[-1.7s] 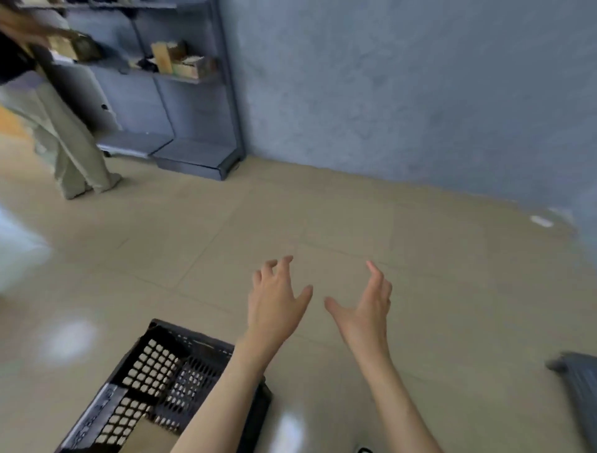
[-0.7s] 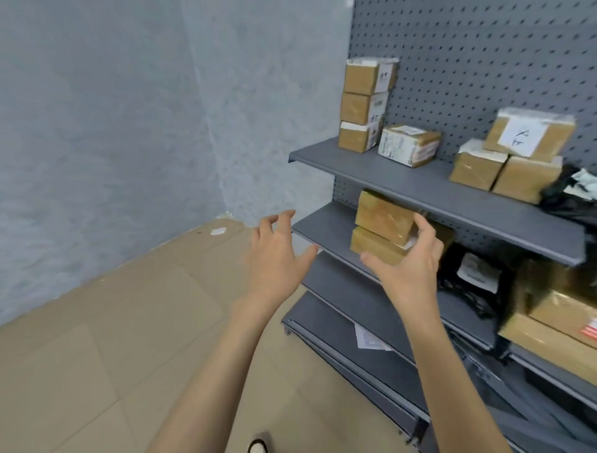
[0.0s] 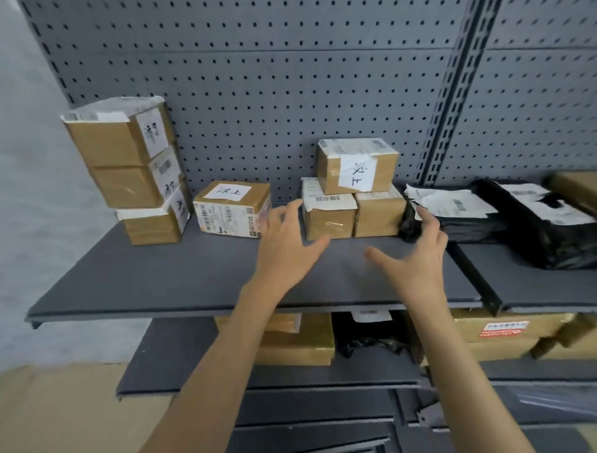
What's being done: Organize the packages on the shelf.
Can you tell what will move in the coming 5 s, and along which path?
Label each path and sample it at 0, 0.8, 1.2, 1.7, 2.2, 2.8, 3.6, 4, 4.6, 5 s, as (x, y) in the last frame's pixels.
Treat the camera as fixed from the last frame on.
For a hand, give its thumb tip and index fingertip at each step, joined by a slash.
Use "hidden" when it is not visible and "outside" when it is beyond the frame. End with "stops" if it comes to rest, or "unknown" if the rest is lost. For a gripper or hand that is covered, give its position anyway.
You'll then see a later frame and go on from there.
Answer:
small cardboard box with handwritten label: (357, 165) (352, 165) (338, 169) (310, 169) (303, 168) stops
small cardboard box with barcode label: (328, 213) (328, 213) (323, 222) (287, 223) (272, 216) stops
small cardboard box with white top label: (380, 213) (380, 213) (366, 218) (329, 220) (326, 214) stops
black mailer with wide peeling label: (454, 215) (454, 215) (454, 215) (454, 215) (454, 215) (442, 211) (438, 165) (443, 164) (429, 200) (424, 212)
left hand: (329, 231)/(300, 194) (349, 180)/(325, 160) (330, 185)/(315, 166) (301, 181)/(283, 168) (332, 175)/(296, 135) (426, 216)/(402, 214) (402, 196)/(377, 165) (409, 215)/(385, 186) (401, 172)/(399, 177) (419, 202)/(393, 175)
right hand: (368, 246)/(416, 203) (366, 186)/(381, 162) (362, 193)/(372, 165) (341, 217)/(350, 174) (379, 205)/(396, 172) (467, 217)/(498, 204) (480, 185)/(499, 168) (511, 172)/(525, 138) (488, 198)/(487, 192) (499, 203)/(498, 185)

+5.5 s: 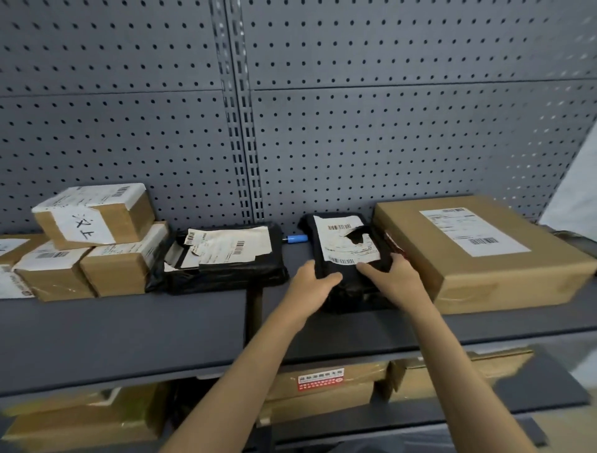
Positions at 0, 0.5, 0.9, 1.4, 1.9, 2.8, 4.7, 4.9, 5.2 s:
black mailer with torn label: (347, 257) (331, 219) (328, 178) (325, 220) (325, 254) (308, 260) stops
large cardboard box: (478, 252) (478, 252) (478, 252) (478, 252) (478, 252) (434, 258) hidden hidden hidden
left hand: (342, 271)/(334, 259) (339, 259)/(323, 222) (391, 275)/(370, 233) (282, 251)/(291, 223) (311, 278)/(299, 247) (454, 258)/(430, 248) unknown
right hand: (357, 262)/(391, 251) (360, 255)/(369, 235) (365, 258)/(360, 261) (331, 260)/(356, 210) (354, 292)/(363, 254) (544, 244)/(555, 235) unknown

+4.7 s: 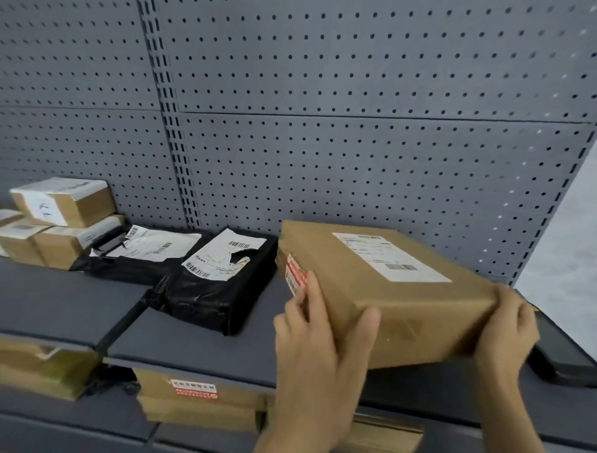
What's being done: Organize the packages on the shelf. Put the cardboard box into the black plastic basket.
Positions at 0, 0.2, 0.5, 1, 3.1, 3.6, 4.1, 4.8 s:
large cardboard box: hidden hidden hidden (363, 297) hidden hidden hidden outside

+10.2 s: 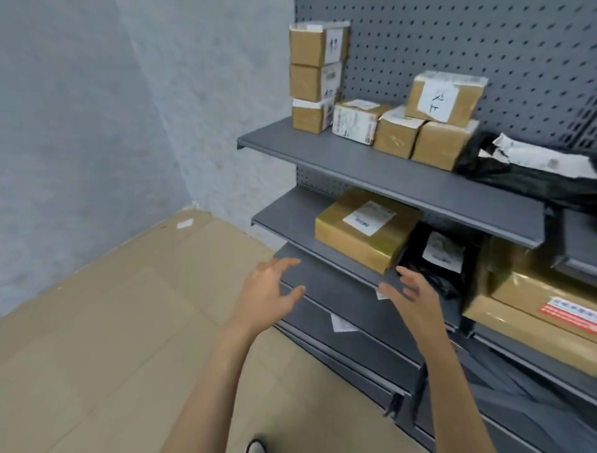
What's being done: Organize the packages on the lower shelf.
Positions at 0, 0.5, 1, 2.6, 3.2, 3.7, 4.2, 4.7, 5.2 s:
flat cardboard box wrapped in yellow tape: (368, 227) (354, 222) (350, 235) (347, 232) (361, 228) stops
small black mailer with creased label: (438, 259) (438, 259) (438, 259) (425, 264) (419, 267) (423, 289) (424, 289) (431, 281) (441, 268)
left hand: (304, 284)/(299, 258) (328, 223)/(324, 207) (338, 228)/(328, 221) (343, 218)/(341, 217) (408, 296)/(403, 274) (395, 317)/(392, 281) (396, 316)/(390, 290) (393, 302)/(390, 274) (399, 282)/(392, 267)
right hand: (380, 281)/(393, 265) (374, 247)/(398, 250) (369, 241)/(397, 251) (421, 263)/(427, 270) (405, 302)/(406, 304) (397, 328)/(395, 326) (428, 341)/(436, 336) (431, 322)/(447, 312) (452, 308)/(461, 307)

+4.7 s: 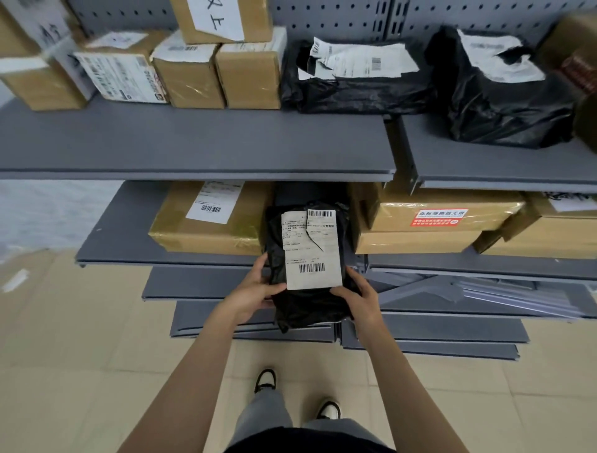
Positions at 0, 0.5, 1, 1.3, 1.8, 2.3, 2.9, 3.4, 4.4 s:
small black mailer with creased label: (310, 262) (316, 233) (327, 212) stops
flat cardboard box with red sticker: (440, 208) (440, 208) (419, 234) (420, 223) (433, 244) (445, 310) (449, 311) (382, 287) (233, 212)
left hand: (287, 287)/(274, 253) (288, 254)/(276, 238) (299, 198)/(311, 197) (322, 193)/(333, 192) (382, 240)/(360, 214) (382, 354)/(356, 307) (395, 319)/(360, 284) (300, 275)/(287, 253) (178, 191)/(173, 188)
right hand: (330, 289)/(341, 266) (344, 259)/(352, 250) (493, 221)/(488, 222) (506, 210)/(508, 213) (510, 260)/(512, 257) (533, 358)/(536, 330) (518, 338)/(509, 328) (472, 320)/(457, 302) (282, 217)/(282, 195)

